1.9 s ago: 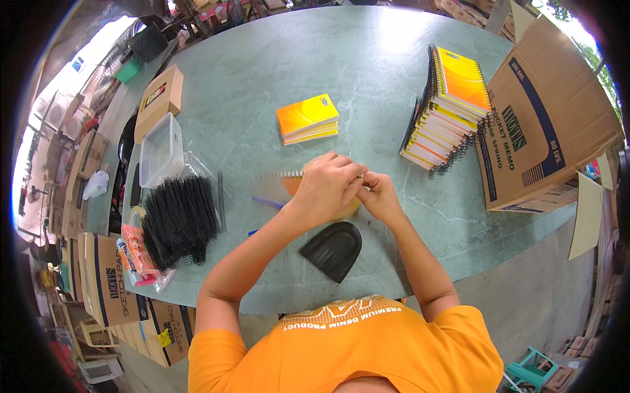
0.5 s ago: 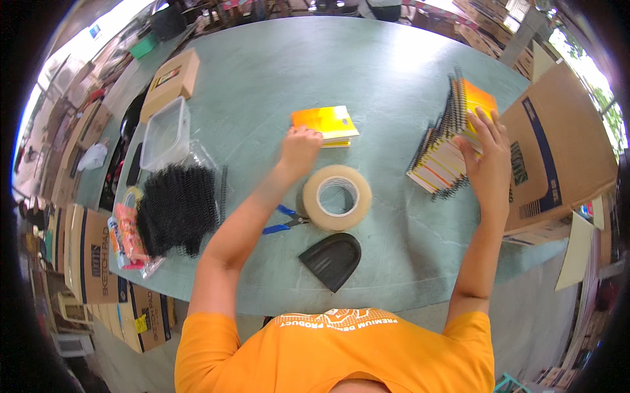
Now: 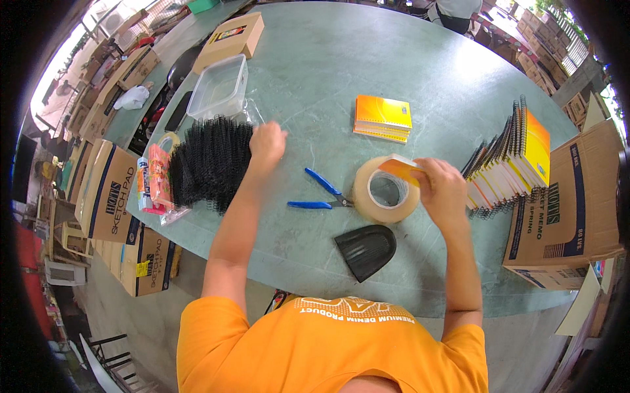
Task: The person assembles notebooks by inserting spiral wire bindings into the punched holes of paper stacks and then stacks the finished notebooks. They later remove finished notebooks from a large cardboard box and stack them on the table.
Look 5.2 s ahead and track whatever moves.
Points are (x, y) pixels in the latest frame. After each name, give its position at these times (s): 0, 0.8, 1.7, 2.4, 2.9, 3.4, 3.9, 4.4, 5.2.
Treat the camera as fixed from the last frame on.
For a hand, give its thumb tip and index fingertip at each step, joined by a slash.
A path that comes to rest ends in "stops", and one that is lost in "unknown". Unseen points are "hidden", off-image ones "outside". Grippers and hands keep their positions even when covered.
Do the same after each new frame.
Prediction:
yellow-orange pocket notebook: (404, 171) (394, 174) (388, 175) (394, 174) (400, 177) (399, 177) (414, 185) (392, 180) (374, 174)
black rubber pad: (366, 251) (366, 251) (366, 251) (386, 222) (374, 190) (381, 183) (401, 190) (387, 246) (377, 245)
black spiral coil: (304, 156) (370, 155) (364, 158) (354, 136) (351, 137) (351, 147) (370, 162) (396, 176) (385, 166)
left hand: (291, 134)/(283, 132) (373, 158)/(367, 151) (366, 160)/(364, 153) (369, 213)/(378, 193) (358, 175)/(375, 153) (364, 171)/(380, 150) (384, 176)/(398, 155) (384, 235)/(402, 217) (419, 194)/(427, 185)
right hand: (414, 175)/(415, 167) (390, 171)/(387, 161) (385, 174)/(380, 162) (396, 169)/(397, 160) (407, 184)/(406, 170) (401, 183)/(398, 170) (403, 189)/(399, 173) (406, 186)/(400, 170) (405, 192)/(402, 190)

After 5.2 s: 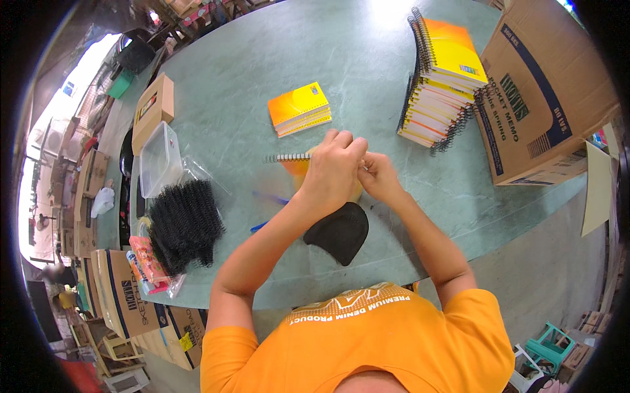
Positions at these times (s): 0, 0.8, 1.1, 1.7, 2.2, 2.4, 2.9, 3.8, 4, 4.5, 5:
yellow-orange pocket notebook: (307, 168) outside (452, 45) stops
yellow-orange pocket notebook: (297, 103) (297, 103) (297, 103) (297, 103) (306, 117) (325, 127) (321, 149) (316, 163) (319, 162) (315, 164) (330, 160)
black rubber pad: (339, 233) (339, 233) (339, 233) (339, 233) (339, 233) (339, 233) (339, 233) (339, 233) (339, 233) (341, 236) (287, 190)
black spiral coil: (307, 157) (391, 69) (421, 40) (412, 43) stops
black spiral coil: hidden hidden hidden hidden hidden (236, 192) (242, 171) (276, 171) (273, 171) (253, 170) (273, 162)
left hand: (355, 164)/(358, 152) (300, 179)/(294, 165) (316, 184)/(314, 172) (287, 203)/(281, 194) (227, 194)/(220, 194) (253, 188)/(245, 186) (239, 167)/(240, 168) (275, 170)/(268, 166) (277, 178)/(270, 172) (328, 230)/(327, 206) (278, 194)/(281, 169)
right hand: (347, 167)/(344, 167) (483, 33)/(464, 20) (483, 63)/(463, 56) (303, 111)/(292, 101) (321, 110)/(315, 107) (332, 119)/(325, 113) (329, 146)/(316, 140) (302, 165)/(298, 162) (292, 165)/(290, 158) (300, 162)/(293, 152) (338, 162)/(331, 152)

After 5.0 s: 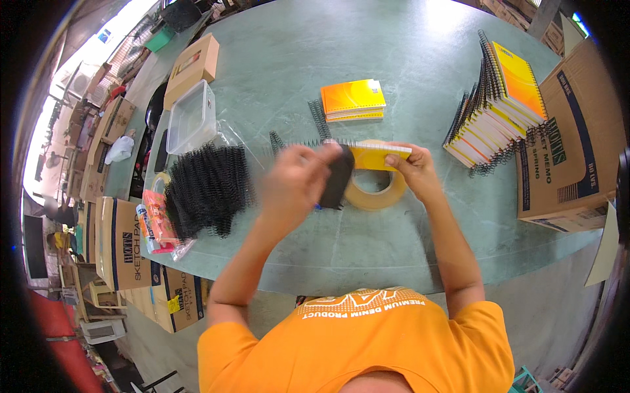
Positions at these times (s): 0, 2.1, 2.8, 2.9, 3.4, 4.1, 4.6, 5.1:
yellow-orange pocket notebook: (374, 157) (348, 158) (527, 62) (514, 75) (522, 81) stops
yellow-orange pocket notebook: (352, 95) (352, 95) (352, 95) (352, 95) (351, 95) (353, 157) stops
black rubber pad: (335, 177) (371, 235) stops
black spiral coil: (313, 144) (343, 150) (473, 77) (491, 68) (498, 70) stops
left hand: (322, 179)/(333, 154) (394, 164)/(399, 152) (357, 136)/(352, 111) (343, 150)/(339, 130) (342, 144)/(328, 146) (289, 132)/(284, 118) (319, 172)/(317, 159) (317, 181)/(299, 185)
right hand: (385, 161)/(380, 149) (387, 166)/(379, 160) (508, 104)/(513, 78) (499, 105)/(509, 79) (348, 111)/(344, 99) (362, 150)/(354, 143) (351, 162)/(347, 154) (348, 157)/(346, 148)

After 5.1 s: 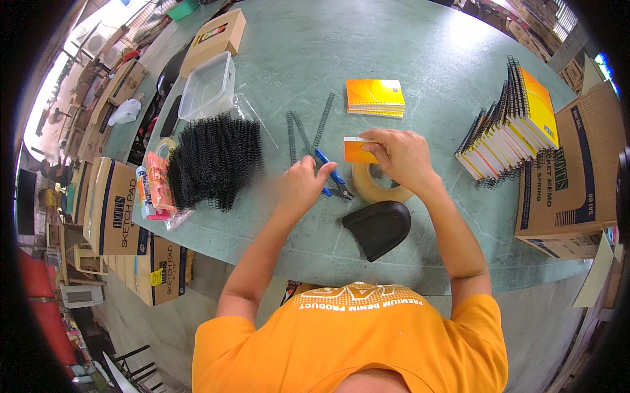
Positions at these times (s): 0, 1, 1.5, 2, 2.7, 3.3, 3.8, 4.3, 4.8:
yellow-orange pocket notebook: (367, 150) (366, 148) (370, 149) (370, 151) (380, 151) (389, 146) (390, 151) (393, 151) (404, 153)
black rubber pad: (378, 229) (378, 229) (378, 229) (378, 229) (378, 229) (330, 138) (355, 137) (369, 126) (390, 133)
black spiral coil: hidden (273, 171) (319, 150) (329, 146) (322, 145) (356, 134) (376, 140) (390, 143) (390, 143)
left hand: (329, 168)/(309, 170) (278, 172)/(270, 167) (326, 151)/(323, 148) (339, 144)/(332, 137) (362, 181)/(356, 165) (327, 154)/(323, 124) (342, 144)/(356, 117) (358, 137)/(370, 110) (379, 141)/(395, 115)
right hand: (366, 148)/(365, 139) (369, 146)/(364, 136) (363, 146)/(359, 138) (361, 146)/(354, 141) (353, 143)/(350, 131) (401, 147)/(395, 138) (397, 154)/(392, 143) (393, 156)/(390, 144) (394, 158)/(387, 145)

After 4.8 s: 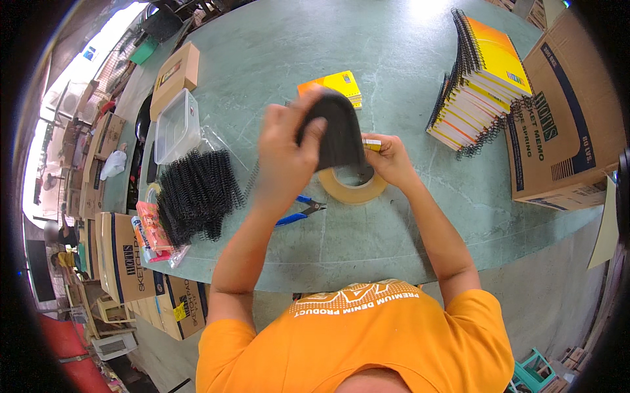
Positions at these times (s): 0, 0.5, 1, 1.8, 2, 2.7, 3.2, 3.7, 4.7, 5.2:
yellow-orange pocket notebook: (368, 144) (349, 144) (325, 147) outside (501, 46) (506, 51) stops
yellow-orange pocket notebook: (331, 84) (331, 84) (331, 84) (331, 84) (331, 84) (331, 84) (327, 94) (344, 135) (344, 152) (352, 155)
black rubber pad: (335, 133) (354, 223) (354, 223) (354, 223) (354, 223) (354, 223) (354, 223) (354, 223) (354, 223) (290, 149)
black spiral coil: (347, 140) (345, 140) (319, 141) (485, 74) (525, 64) stops
black spiral coil: (279, 121) (279, 121) (279, 121) (279, 121) (279, 121) (279, 121) (286, 128) (289, 140) (285, 156) (315, 148)
left hand: (329, 143)/(337, 112) (340, 144)/(338, 125) (374, 151)/(381, 142) outside (519, 84)/(530, 65) (428, 78)/(419, 62) (296, 119)/(286, 114) (300, 142)/(306, 140) (298, 155)/(292, 144) (302, 170)/(296, 144)
right hand: (358, 152)/(348, 141) (362, 145)/(353, 137) (369, 155)/(363, 155) (428, 111)/(415, 103) (411, 139)/(402, 135) (405, 144)/(402, 140) (329, 114)/(326, 103) (353, 129)/(346, 121) (316, 146)/(319, 138) (372, 149)/(368, 138)

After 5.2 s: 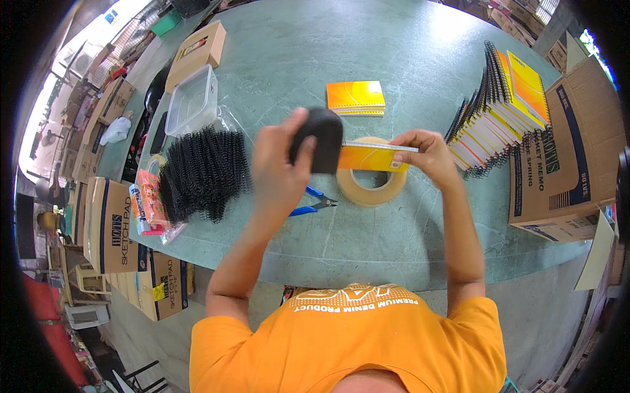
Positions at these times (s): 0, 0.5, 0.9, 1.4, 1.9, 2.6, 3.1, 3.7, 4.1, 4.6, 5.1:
yellow-orange pocket notebook: (374, 157) (378, 156) (387, 155) (393, 156) (366, 153) (378, 166) (377, 166) (358, 165) (356, 164) (533, 73) (522, 81)
black rubber pad: (318, 140) (322, 129) (360, 162) (371, 132) (374, 229) stops
black spiral coil: (345, 143) (358, 144) (356, 144) (355, 143) (353, 143) (372, 150) (376, 155) (355, 149) (357, 149) (534, 72) hidden
left hand: (324, 164)/(324, 137) (324, 143)/(331, 118) (344, 151)/(356, 126) (361, 135)/(373, 103) (380, 209)/(388, 184) (373, 158)/(367, 142) (380, 167)/(374, 149) (404, 178)/(407, 166) (399, 178)/(405, 170) (371, 124)/(369, 102) (301, 148)/(299, 140)
right hand: (391, 155)/(388, 144) (386, 157)/(382, 146) (385, 157)/(383, 144) (381, 163)/(378, 149) (380, 157)/(376, 144) (389, 161)/(384, 151) (395, 169)/(395, 158) (396, 176)/(397, 168) (397, 176)/(397, 168) (524, 121)/(523, 100) (453, 77)/(456, 70)

